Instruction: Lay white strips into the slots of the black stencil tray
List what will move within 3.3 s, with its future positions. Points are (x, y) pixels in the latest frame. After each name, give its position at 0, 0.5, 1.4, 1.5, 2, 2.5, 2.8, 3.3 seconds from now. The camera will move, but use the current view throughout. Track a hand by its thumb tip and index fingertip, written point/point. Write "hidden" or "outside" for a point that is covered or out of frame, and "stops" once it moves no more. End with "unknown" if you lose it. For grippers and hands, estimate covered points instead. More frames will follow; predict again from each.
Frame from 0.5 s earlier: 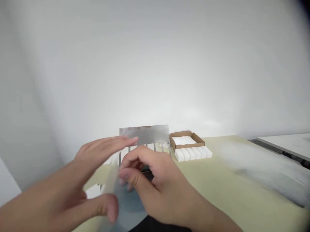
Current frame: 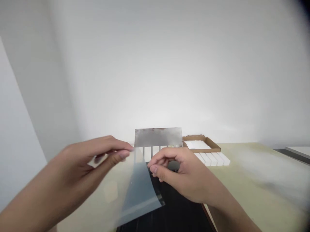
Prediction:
translucent white film strip: (119, 190) (140, 196) (128, 212) (128, 213) (124, 223) (125, 231) outside outside
right hand: (152, 170)/(149, 173) (159, 165)/(149, 169) (154, 161)/(154, 171) (151, 172)/(154, 178) (147, 181)/(151, 183) (148, 194)/(152, 192) (149, 196)/(151, 198) (146, 206)/(152, 200)

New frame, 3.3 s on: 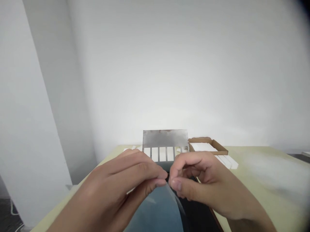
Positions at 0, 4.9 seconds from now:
right hand: (168, 192)/(171, 188) (208, 150)/(212, 160)

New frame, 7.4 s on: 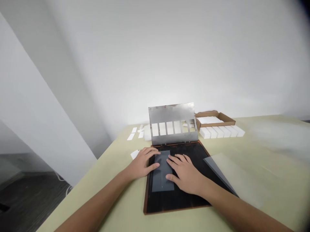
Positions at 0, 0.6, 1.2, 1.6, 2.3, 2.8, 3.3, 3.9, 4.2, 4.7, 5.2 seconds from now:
translucent white film strip: (157, 171) (155, 164) (158, 169) (157, 166) (154, 165) (156, 163) (156, 163) (157, 161) (156, 166) stops
translucent white film strip: (167, 171) (167, 168) (165, 165) (167, 168) (168, 170) (166, 168) (166, 167) stops
translucent white film strip: (232, 179) (232, 179) (232, 179) (232, 179) (232, 179) (232, 179) (232, 179) (232, 179) (232, 179) (223, 173) (221, 176)
left hand: (159, 166)/(161, 156) (160, 168)/(162, 161) (161, 168)/(162, 159) (160, 174)/(163, 157) (156, 170)/(160, 157) (153, 162)/(157, 157) (152, 162)/(156, 156) (151, 162)/(156, 153) (149, 156)/(153, 148) (150, 150)/(154, 144) (178, 139)/(186, 117)
right hand: (167, 176)/(167, 162) (171, 179)/(167, 164) (171, 178)/(165, 161) (172, 181)/(167, 165) (169, 192)/(168, 167) (169, 184)/(169, 167) (168, 182)/(168, 165) (168, 178)/(167, 160) (213, 155)/(205, 146) (222, 169)/(217, 154) (219, 155)/(218, 149)

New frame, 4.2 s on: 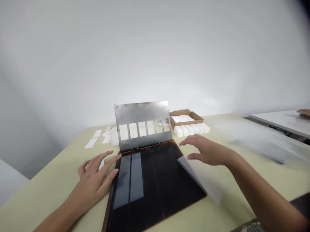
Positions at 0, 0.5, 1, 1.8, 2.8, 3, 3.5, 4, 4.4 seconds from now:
translucent white film strip: (201, 177) (193, 172) (191, 175) (178, 173) (131, 160) (136, 159) (128, 162) (139, 166) (152, 163)
clear plastic backing film: hidden hidden hidden hidden (168, 144) (171, 139) (163, 145) (177, 143) hidden
left hand: (114, 170)/(120, 158) (114, 162)/(120, 153) (138, 156)/(151, 123) (153, 141)/(154, 116) (139, 126)/(143, 132) (141, 123)/(147, 127) (138, 128)/(152, 121) (129, 139)/(156, 136) (135, 159)/(153, 147)
right hand: (185, 158)/(178, 148) (193, 168)/(189, 153) (191, 155)/(190, 148) (170, 153)/(171, 148) (152, 126)/(152, 138) (149, 119)/(151, 132) (146, 123)/(154, 137) (151, 115)/(155, 136) (179, 113)/(181, 129)

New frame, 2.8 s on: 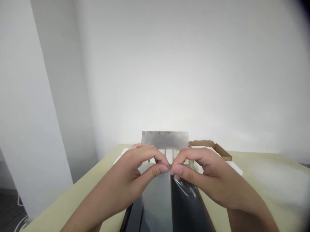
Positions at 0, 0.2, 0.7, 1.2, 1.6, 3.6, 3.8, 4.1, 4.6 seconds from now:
translucent white film strip: (157, 197) (161, 197) (156, 199) (164, 206) (173, 207) hidden (212, 230) (166, 205) (173, 185)
clear plastic backing film: (185, 197) (188, 194) (182, 197) (191, 200) (218, 211) (240, 192) (308, 215) outside outside
left hand: (164, 164)/(167, 170) (166, 162)/(170, 167) (164, 168)/(175, 166) (157, 176)/(177, 183) (160, 196)/(175, 193) unknown
right hand: (174, 168)/(174, 178) (173, 160)/(173, 172) (170, 165)/(175, 177) (175, 163)/(176, 178) (195, 171)/(198, 180) (217, 141)/(218, 149) (286, 169)/(287, 171) outside (205, 194)/(204, 170)

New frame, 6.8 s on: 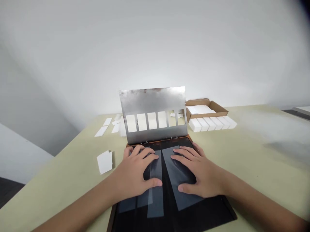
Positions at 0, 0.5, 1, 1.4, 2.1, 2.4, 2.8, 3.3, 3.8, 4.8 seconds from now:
translucent white film strip: (155, 182) (160, 174) stops
translucent white film strip: (175, 179) (174, 177) (175, 176) (174, 175) (173, 175) (173, 176) (175, 178) (172, 174) (172, 172) (171, 171)
translucent white film strip: (187, 174) (187, 174) (187, 174) (187, 173) (187, 172) (188, 171) (188, 168) (185, 168) stops
left hand: (162, 182)/(159, 159) (160, 170)/(159, 155) (156, 168)/(157, 156) (160, 163)/(160, 149) (179, 189)/(172, 159) (181, 179)/(173, 160) (173, 160)/(172, 154) (168, 160)/(169, 152) (169, 157)/(167, 149) (164, 160)/(165, 148)
right hand: (180, 191)/(171, 158) (182, 160)/(176, 153) (183, 164)/(177, 156) (186, 165)/(175, 154) (186, 184)/(177, 154) (187, 184)/(177, 153) (185, 177)/(178, 153) (186, 163)/(177, 155) stops

